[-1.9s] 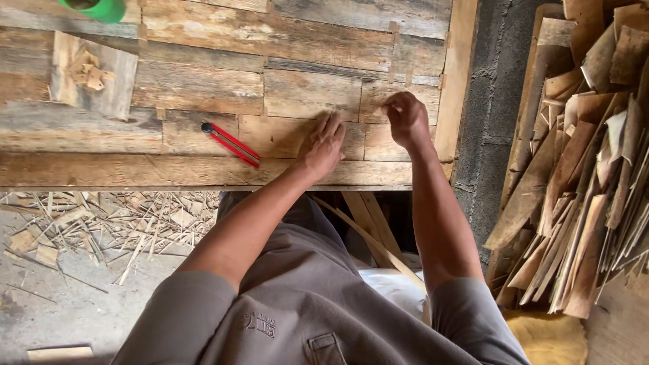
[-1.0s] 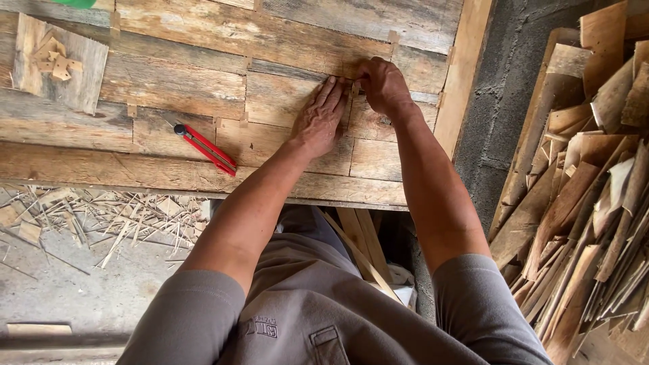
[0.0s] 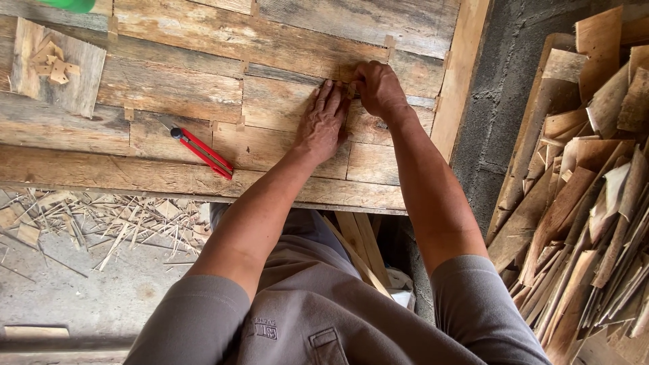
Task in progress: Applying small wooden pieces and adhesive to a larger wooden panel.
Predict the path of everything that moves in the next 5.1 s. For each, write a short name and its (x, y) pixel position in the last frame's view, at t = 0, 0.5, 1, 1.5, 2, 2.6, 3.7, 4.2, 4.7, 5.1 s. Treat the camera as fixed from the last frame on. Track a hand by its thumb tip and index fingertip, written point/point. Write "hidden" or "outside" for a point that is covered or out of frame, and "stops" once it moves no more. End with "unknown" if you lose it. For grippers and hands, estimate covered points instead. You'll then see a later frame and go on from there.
left hand: (353, 138)/(344, 97) (352, 135)/(346, 93) (345, 130)/(346, 94) (348, 130)/(346, 90) (346, 132)/(344, 89) (349, 139)/(341, 90) (332, 125)/(341, 93) (328, 120)/(337, 83) (331, 133)/(331, 96) (228, 202)/(227, 199)
right hand: (354, 82)/(357, 81) (352, 83)/(356, 83) (354, 83)/(357, 84) (365, 70)/(374, 68) (341, 73)/(364, 71) (346, 90)/(368, 75) (343, 80)/(367, 75) (349, 93)/(369, 63) (346, 121)/(361, 69) (356, 114)/(367, 79)

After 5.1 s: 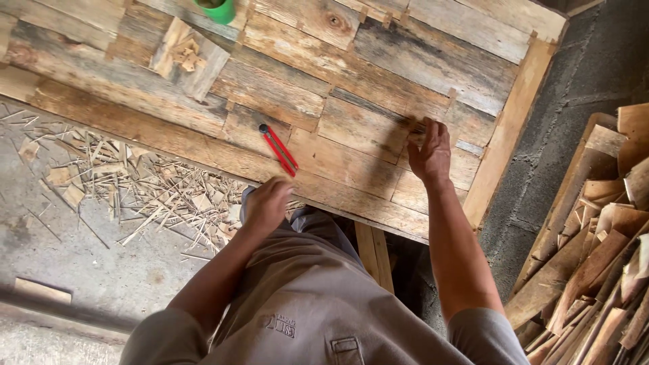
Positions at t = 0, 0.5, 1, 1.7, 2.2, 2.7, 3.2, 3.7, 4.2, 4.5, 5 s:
small brown tape strip: hidden hidden hidden hidden hidden (161, 52) (185, 35) (203, 9) (216, 6) (224, 8) (220, 3)
left hand: (291, 188)/(289, 186) (227, 218)/(243, 226) (171, 180)/(183, 193) (148, 166)/(153, 172) (147, 143)/(150, 145) (159, 86)/(164, 88) (175, 31)/(179, 37) (186, 1)/(190, 3) (210, 3)/outside outside/(206, 4) outside
right hand: (408, 145)/(424, 119) (318, 123)/(319, 123) (210, 91)/(200, 73) (195, 67)/(187, 62) (196, 72)/(191, 67) (166, 59)/(165, 50) (188, 36)/(193, 30) (218, 13)/(225, 8) (222, 5)/outside (227, 9)/outside (232, 4)/outside

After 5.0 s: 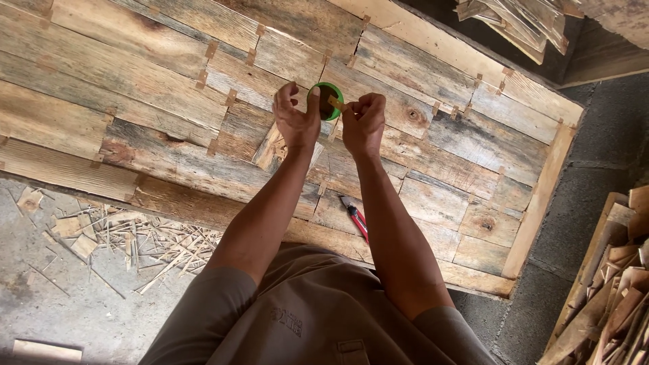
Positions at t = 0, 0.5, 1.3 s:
left hand: (317, 88)/(297, 84) (325, 98)/(313, 75) (317, 98)/(308, 76)
right hand: (347, 105)/(362, 100) (343, 107)/(348, 97) (338, 133)/(328, 95)

